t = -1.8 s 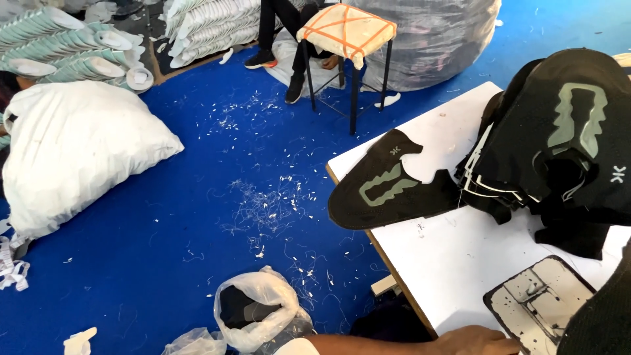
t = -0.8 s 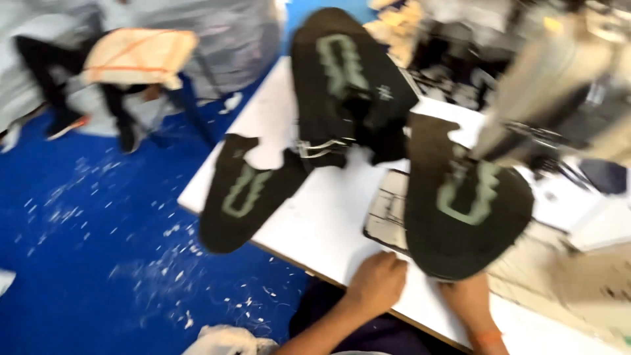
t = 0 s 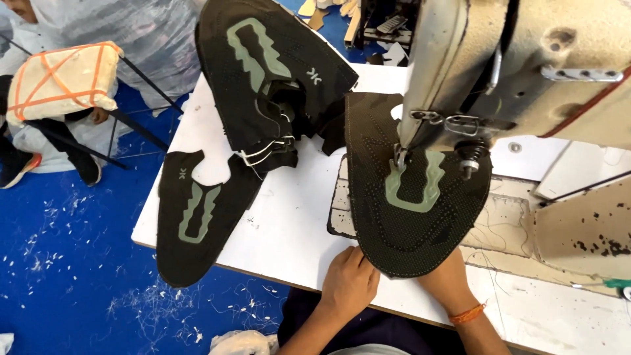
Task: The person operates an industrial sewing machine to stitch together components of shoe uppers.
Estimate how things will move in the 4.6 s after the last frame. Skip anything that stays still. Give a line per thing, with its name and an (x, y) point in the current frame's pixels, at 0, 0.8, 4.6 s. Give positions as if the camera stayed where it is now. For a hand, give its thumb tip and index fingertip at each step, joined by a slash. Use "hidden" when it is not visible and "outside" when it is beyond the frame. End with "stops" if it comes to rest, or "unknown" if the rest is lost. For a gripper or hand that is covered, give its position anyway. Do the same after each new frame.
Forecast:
right hand: (406, 257)/(409, 242) (418, 254)/(414, 236) unknown

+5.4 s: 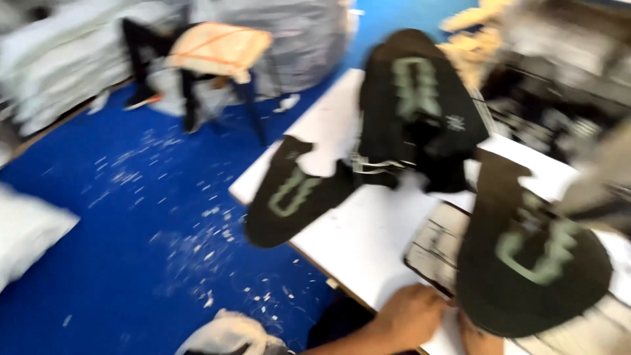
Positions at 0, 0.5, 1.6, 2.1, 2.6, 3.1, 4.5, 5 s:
black shoe upper with green trim: (527, 251) (527, 251) (493, 230) (496, 229) (500, 231) (502, 231) (505, 242) (513, 244)
red-handled thread snips: hidden (474, 345) (532, 285) (531, 284) (524, 288) (527, 287) (520, 296) (508, 299)
left hand: (436, 323)/(438, 313) (431, 306)/(430, 300) (488, 236)/(488, 237) (487, 232)/(487, 231) (490, 230)/(490, 229) (487, 231)/(489, 230) (495, 225)/(494, 227) (516, 218)/(520, 208)
right hand: (466, 330)/(455, 324) (464, 336)/(462, 340) (539, 288)/(515, 240) (537, 291)/(512, 241) (532, 296)/(511, 244) (536, 295)/(514, 243) (524, 297)/(514, 251) (516, 302)/(518, 251)

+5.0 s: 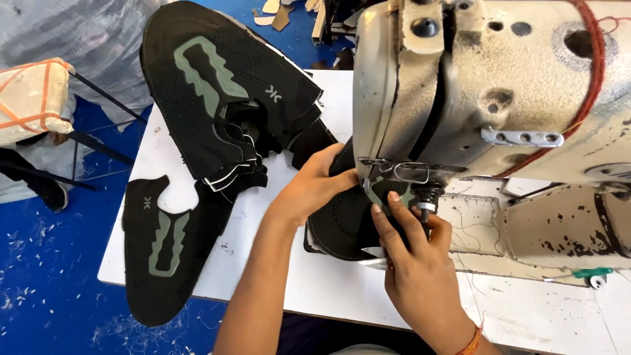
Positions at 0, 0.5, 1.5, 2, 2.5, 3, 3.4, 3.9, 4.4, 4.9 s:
red-handled thread snips: (385, 259) (412, 243) (403, 247) (407, 249) (400, 247) (393, 245) (397, 245) (408, 241) (401, 247) (381, 262)
left hand: (364, 170)/(370, 153) (333, 185)/(350, 170) (350, 212)/(349, 196) (351, 213)/(351, 204) (351, 196)/(352, 187) (351, 200)/(356, 195) (352, 200)/(358, 195) (350, 202)/(355, 196) (351, 195)/(355, 188) (354, 182)/(361, 171)
right hand: (396, 254)/(374, 208) (415, 230)/(377, 201) (406, 233)/(372, 205) (406, 232)/(371, 207) (403, 235)/(371, 199) (405, 233)/(372, 194) (407, 233)/(373, 194) (416, 232)/(376, 194) (411, 238)/(374, 201) (392, 246)/(370, 206)

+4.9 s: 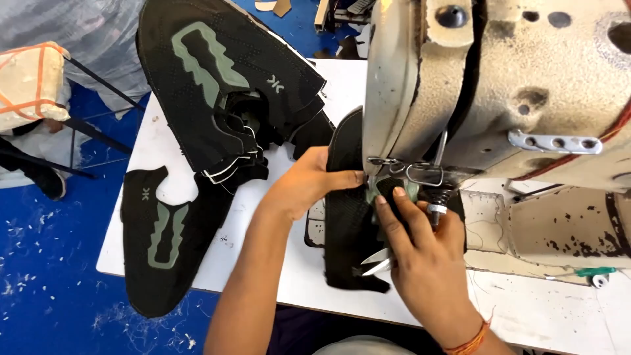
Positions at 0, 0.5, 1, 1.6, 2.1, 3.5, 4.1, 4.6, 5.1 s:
black shoe upper with green trim: (373, 207) (381, 208) (375, 216) (374, 211) (375, 213) (376, 199) (374, 190) (403, 179) (403, 179)
black shoe upper with green trim: (168, 237) (168, 237) (168, 237) (168, 237) (168, 237) (168, 237) (168, 237) (168, 237) (145, 259)
red-handled thread snips: (388, 258) (422, 250) (408, 259) (419, 251) (419, 254) (426, 249) (425, 231) (431, 275) (435, 302)
left hand: (362, 175)/(370, 163) (367, 190)/(368, 188) (365, 196)/(361, 183) (364, 194)/(364, 181) (363, 190)/(349, 167) (365, 172)/(349, 147) (362, 160)/(345, 145) (258, 212)/(238, 196) (160, 265)/(165, 269)
right hand: (400, 241)/(379, 200) (429, 236)/(391, 199) (417, 241)/(387, 202) (423, 238)/(385, 200) (422, 238)/(390, 201) (432, 236)/(393, 201) (439, 224)/(393, 185) (496, 245)/(487, 232) (431, 301)/(420, 284)

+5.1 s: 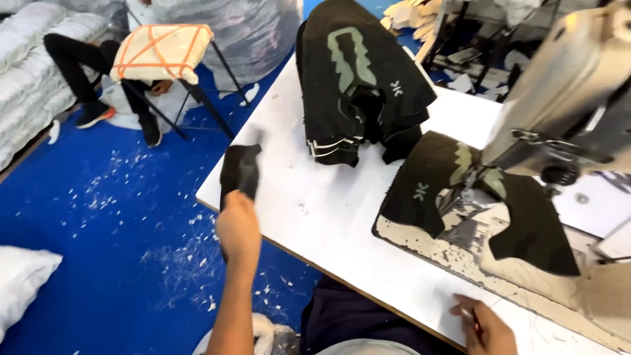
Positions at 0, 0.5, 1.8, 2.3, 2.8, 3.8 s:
black shoe upper with green trim: (240, 187) (475, 272) (486, 295) (489, 273) (476, 227) (479, 212)
red-handled thread snips: (475, 321) (541, 336) (597, 345) (601, 334) (581, 248) (576, 227)
left hand: (248, 197)/(248, 203) outside/(488, 337) (441, 268)/(441, 251) (445, 247)/(443, 239) (437, 190)/(434, 190) (444, 172)/(448, 173)
right hand: (471, 319)/(463, 300) (497, 315)/(520, 289) (552, 320)/(548, 295) (556, 306)/(575, 280) (542, 232)/(526, 230) (541, 213)/(526, 212)

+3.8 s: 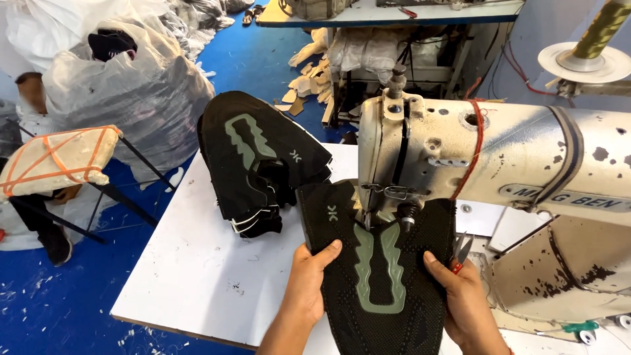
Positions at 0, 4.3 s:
black shoe upper with green trim: (380, 268) (341, 327)
red-handled thread snips: (457, 261) (494, 350)
left hand: (339, 240)/(345, 239) (332, 260)/(316, 231)

